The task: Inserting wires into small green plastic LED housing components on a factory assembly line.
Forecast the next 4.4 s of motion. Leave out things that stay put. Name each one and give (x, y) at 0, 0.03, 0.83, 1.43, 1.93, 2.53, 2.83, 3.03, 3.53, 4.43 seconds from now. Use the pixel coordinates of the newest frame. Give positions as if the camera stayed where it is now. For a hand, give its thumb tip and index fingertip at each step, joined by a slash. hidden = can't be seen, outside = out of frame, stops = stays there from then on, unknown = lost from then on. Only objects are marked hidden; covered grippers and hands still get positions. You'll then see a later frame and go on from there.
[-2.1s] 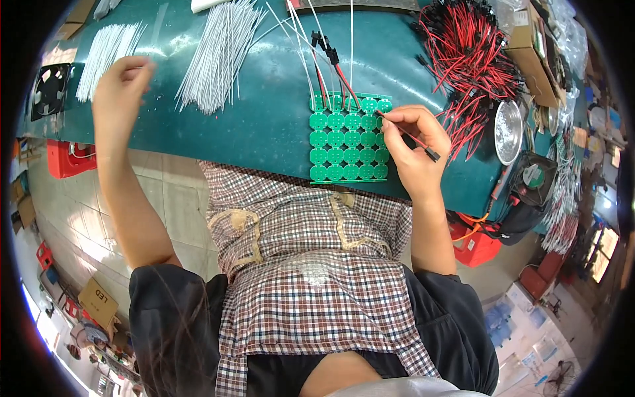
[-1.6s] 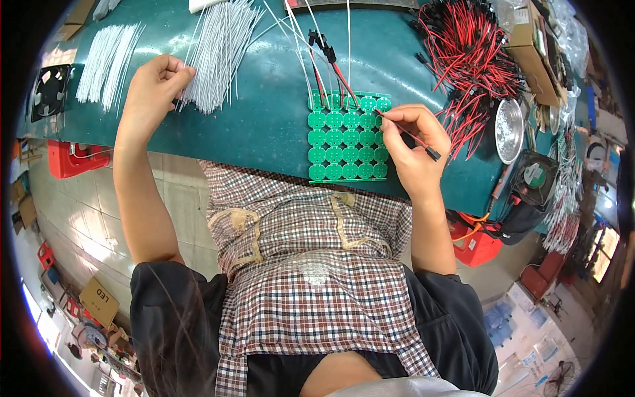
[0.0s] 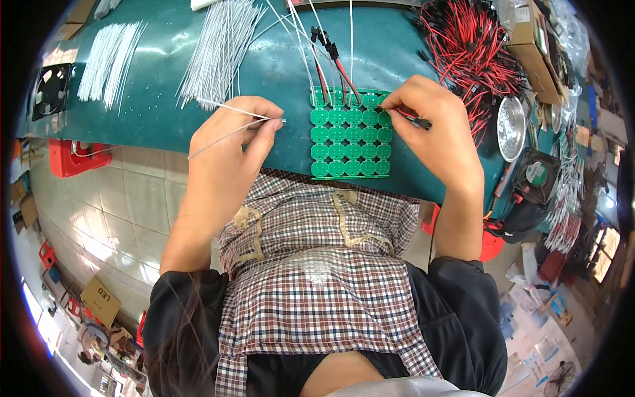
red and black connector wire: (404, 114) (404, 114) (374, 72) stops
red and black connector wire: hidden hidden hidden hidden (442, 99) (453, 103) (445, 106) (431, 112) (426, 129) (431, 120)
pair of thin white wires: (241, 119) (244, 119) (330, 126) (335, 125) (339, 128) (347, 58) (342, 40) (342, 42) (342, 61) (342, 61)
left hand: (273, 123)/(273, 113) (276, 123)/(277, 112) (352, 118)/(354, 112) (353, 110)/(355, 107) (356, 110)/(357, 107) (363, 104)/(350, 100) (362, 100)/(349, 97) (362, 101)/(351, 98) (206, 55)/(192, 60) (108, 77)/(100, 81)
right hand: (395, 111)/(393, 103) (395, 112)/(393, 103) (379, 103)/(384, 96) (395, 98)/(393, 89) (440, 79)/(446, 76) (444, 96)/(445, 92) (413, 103)/(416, 99) (397, 108)/(400, 104) (399, 118)/(402, 112) (399, 110)/(405, 110)

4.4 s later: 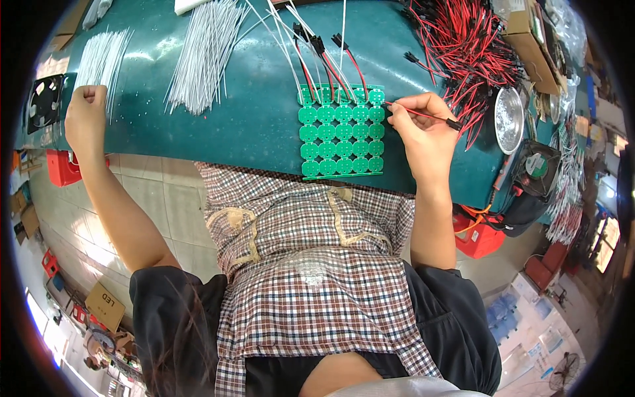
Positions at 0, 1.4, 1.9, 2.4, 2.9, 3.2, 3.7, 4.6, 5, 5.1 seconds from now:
red and black connector wire: (424, 114) (385, 74) (379, 72) stops
red and black connector wire: hidden hidden hidden (436, 74) (458, 82) (468, 82) (480, 89) (444, 94) stops
pair of thin white wires: (105, 69) (225, 113) (306, 105) (339, 118) (336, 120) (336, 120) (341, 90) (342, 36) (355, 32) (355, 33)
left hand: (99, 86)/(92, 90) (238, 115)/(239, 107) (345, 110)/(346, 104) (354, 104)/(357, 99) (353, 103)/(356, 97) (355, 103)/(358, 98) (365, 107)/(358, 102) stops
right hand: (392, 105)/(398, 104) (385, 97)/(387, 90) (391, 92)/(398, 86) (438, 79)/(444, 83) (458, 87)/(460, 82) (465, 87)/(469, 83) (482, 93)/(481, 86) (439, 100)/(428, 88) stops

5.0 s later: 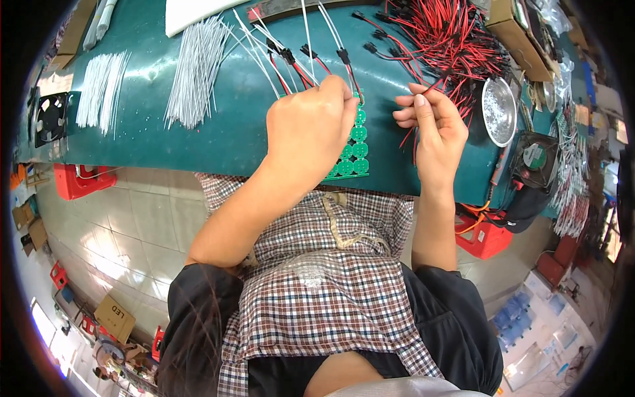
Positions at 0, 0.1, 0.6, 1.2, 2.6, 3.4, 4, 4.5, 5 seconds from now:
red and black connector wire: (428, 90) (429, 92) (426, 108) (392, 112) (337, 131) (304, 94) (295, 96) stops
pair of thin white wires: hidden hidden hidden (108, 84) (162, 110) (238, 140) (246, 136) (249, 135) (248, 126)
left hand: (353, 103)/(339, 101) (351, 106)/(338, 104) (179, 95)/(175, 100) (111, 97)/(107, 100) (176, 104)/(179, 96) (281, 135)/(279, 127) (285, 130)/(282, 123) (287, 131)/(285, 125) (292, 129)/(285, 124)
right hand: (420, 96)/(411, 85) (421, 96)/(413, 85) (424, 106)/(422, 101) (389, 117)/(391, 108) (325, 136)/(325, 129) (312, 130)/(315, 117) (318, 127)/(317, 119) (415, 71)/(418, 62) (406, 67)/(407, 62)

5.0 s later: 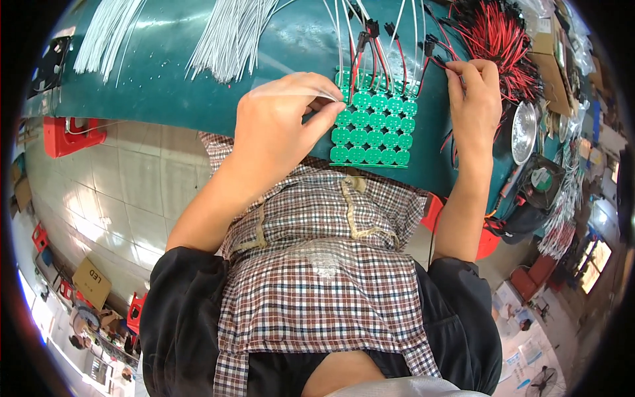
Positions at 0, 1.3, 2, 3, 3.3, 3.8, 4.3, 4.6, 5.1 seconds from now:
red and black connector wire: (449, 67) (412, 112) (410, 112) (392, 89) (371, 71) (375, 67) stops
pair of thin white wires: (298, 91) (336, 47) stops
pair of thin white wires: hidden hidden (129, 23) (212, 19) (173, 28) (237, 108) (312, 116) stops
left hand: (336, 104)/(330, 98) (181, 29)/(171, 30) (128, 37)/(118, 43) (212, 27)/(198, 37) (191, 27)/(185, 32) (288, 109)/(287, 100) (340, 110)/(342, 104) stops
right hand: (452, 71)/(455, 66) (390, 112)/(398, 109) (388, 112)/(399, 110) (379, 109)/(387, 97) (375, 107)/(385, 94) (377, 111)/(382, 107) (380, 113)/(385, 107) (437, 103)/(441, 100) (456, 101)/(462, 93)

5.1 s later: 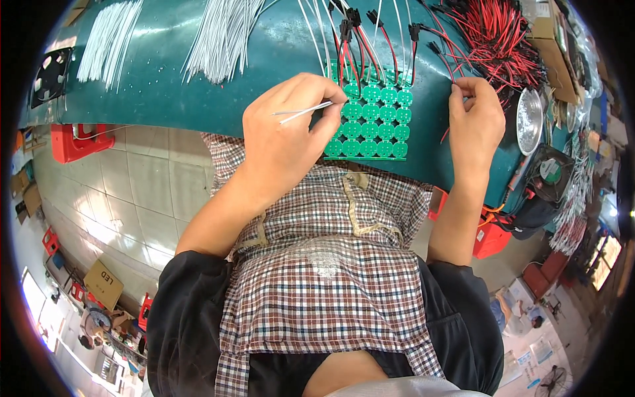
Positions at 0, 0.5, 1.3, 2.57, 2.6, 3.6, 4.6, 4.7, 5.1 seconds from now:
red and black connector wire: (452, 75) (464, 78) (420, 120) (406, 124) (405, 123) (373, 64) stops
red and black connector wire: hidden hidden hidden hidden hidden hidden (461, 90) (456, 95) (415, 120)
pair of thin white wires: (305, 111) (335, 87) (343, 34) (346, 41) stops
pair of thin white wires: hidden hidden hidden (126, 37) (126, 37) (206, 29) (247, 89) (270, 104) (319, 119)
left hand: (334, 106)/(334, 101) (349, 105)/(341, 100) (344, 96)/(339, 95) (123, 52)/(116, 58) (124, 51)/(116, 58) (207, 37)/(197, 44) (288, 98)/(291, 88) (317, 103)/(320, 93) (351, 103)/(349, 97)
right hand: (456, 90)/(461, 81) (462, 85)/(460, 83) (399, 109)/(402, 101) (390, 121)/(396, 111) (391, 121)/(397, 111) (406, 92)/(414, 93) (450, 94)/(454, 91) (445, 99)/(450, 94) (399, 117)/(405, 109)

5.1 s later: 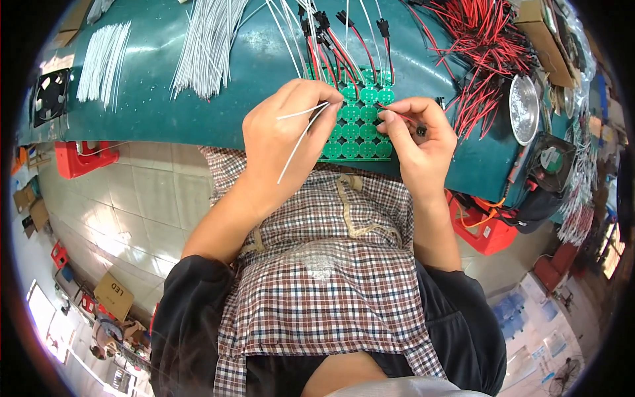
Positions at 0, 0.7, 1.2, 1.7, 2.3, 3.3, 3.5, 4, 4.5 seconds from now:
red and black connector wire: (402, 118) (398, 115) (398, 116) (398, 116) (398, 117) (413, 103) (412, 98) (413, 103) (410, 106)
pair of thin white wires: (303, 125) (303, 123) (327, 112) (342, 53) stops
thin white wire: hidden hidden hidden hidden hidden (115, 60) (114, 67) (211, 51) (196, 45)
left hand: (335, 106)/(331, 100) (335, 106)/(331, 101) (341, 107)/(335, 104) (349, 104)/(332, 101) (324, 91)/(312, 90) (115, 73)/(109, 80) (115, 70)/(107, 77) (209, 36)/(194, 45) (204, 46)/(191, 55)

